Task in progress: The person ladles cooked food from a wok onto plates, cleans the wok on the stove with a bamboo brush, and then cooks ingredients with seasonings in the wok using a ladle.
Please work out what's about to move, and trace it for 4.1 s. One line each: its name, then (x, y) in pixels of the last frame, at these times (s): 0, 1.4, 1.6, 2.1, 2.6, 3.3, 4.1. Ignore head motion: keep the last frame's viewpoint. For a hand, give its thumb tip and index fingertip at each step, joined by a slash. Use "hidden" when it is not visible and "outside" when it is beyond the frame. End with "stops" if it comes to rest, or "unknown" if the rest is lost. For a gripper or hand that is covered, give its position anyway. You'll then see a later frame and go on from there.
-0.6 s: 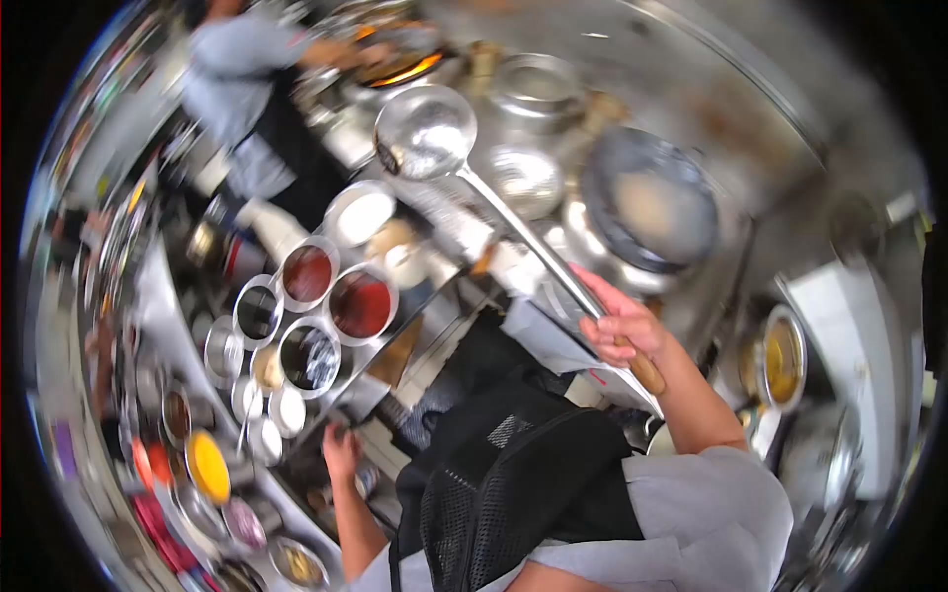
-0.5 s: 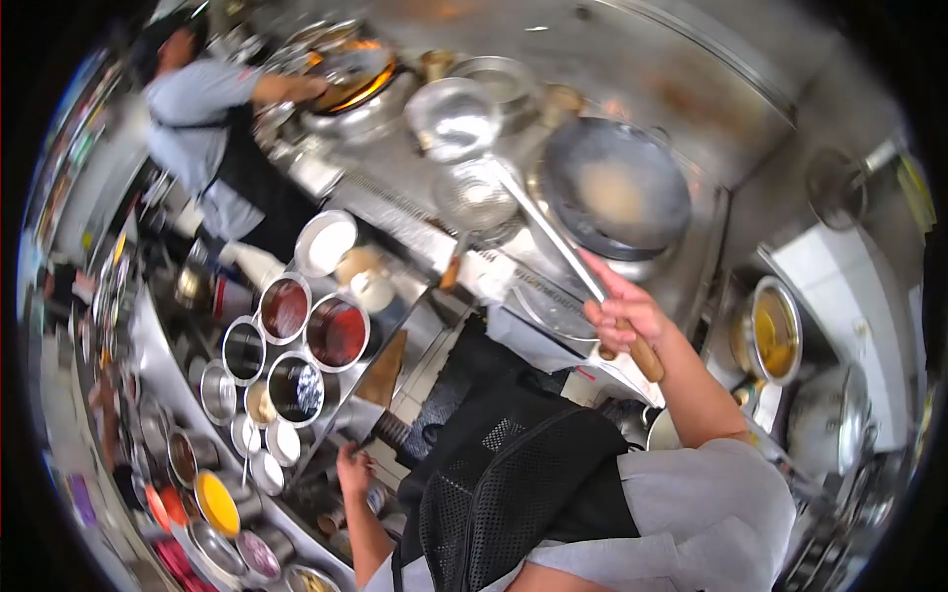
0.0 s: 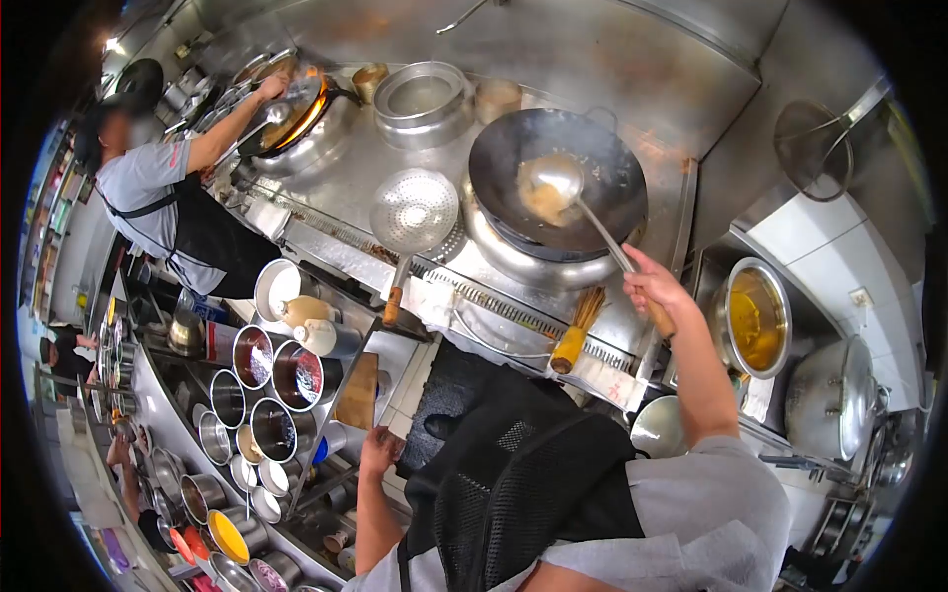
long metal ladle with wooden handle: (598, 226) (581, 211) (583, 223) (556, 201) (619, 224) (617, 194) (220, 408)
left hand: (393, 439)/(388, 428) (363, 455)/(366, 444) (361, 445)/(365, 438) (360, 405)/(365, 394) (378, 441)/(382, 436) (410, 512)/(412, 496) (387, 525)/(382, 515)
right hand: (621, 280)/(621, 249) (594, 256)/(601, 217) (630, 285)/(616, 238) (582, 260)/(582, 220) (618, 279)/(634, 246) (651, 283)/(650, 240) (252, 419)/(240, 393)

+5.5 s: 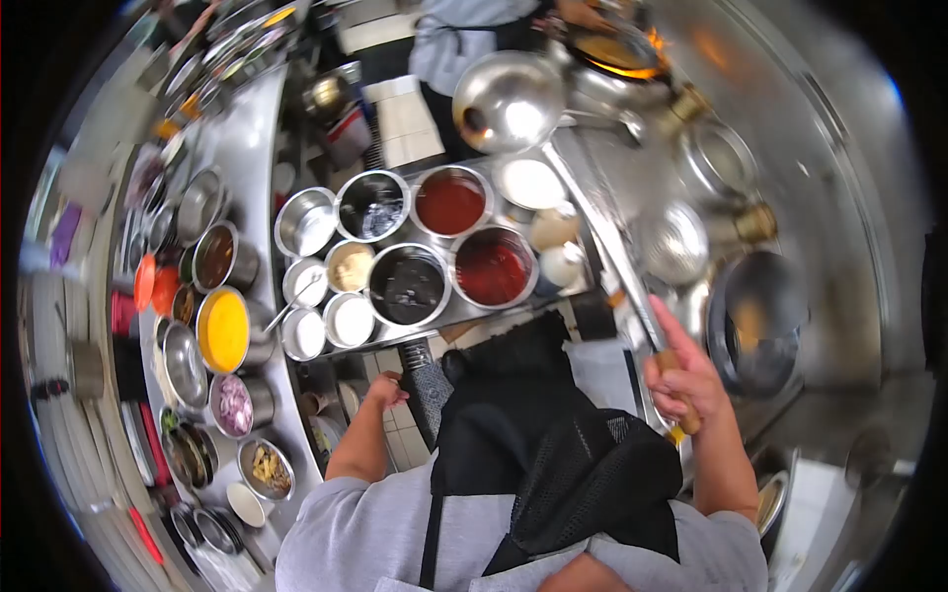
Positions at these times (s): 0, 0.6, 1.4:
long metal ladle with wooden handle: (590, 215) (783, 400) (772, 364)
left hand: (397, 393)/(403, 377) (560, 302)/(534, 274) (591, 281)/(550, 250)
right hand: (665, 386)/(655, 308) (751, 445)/(772, 423) (748, 414)/(762, 399)

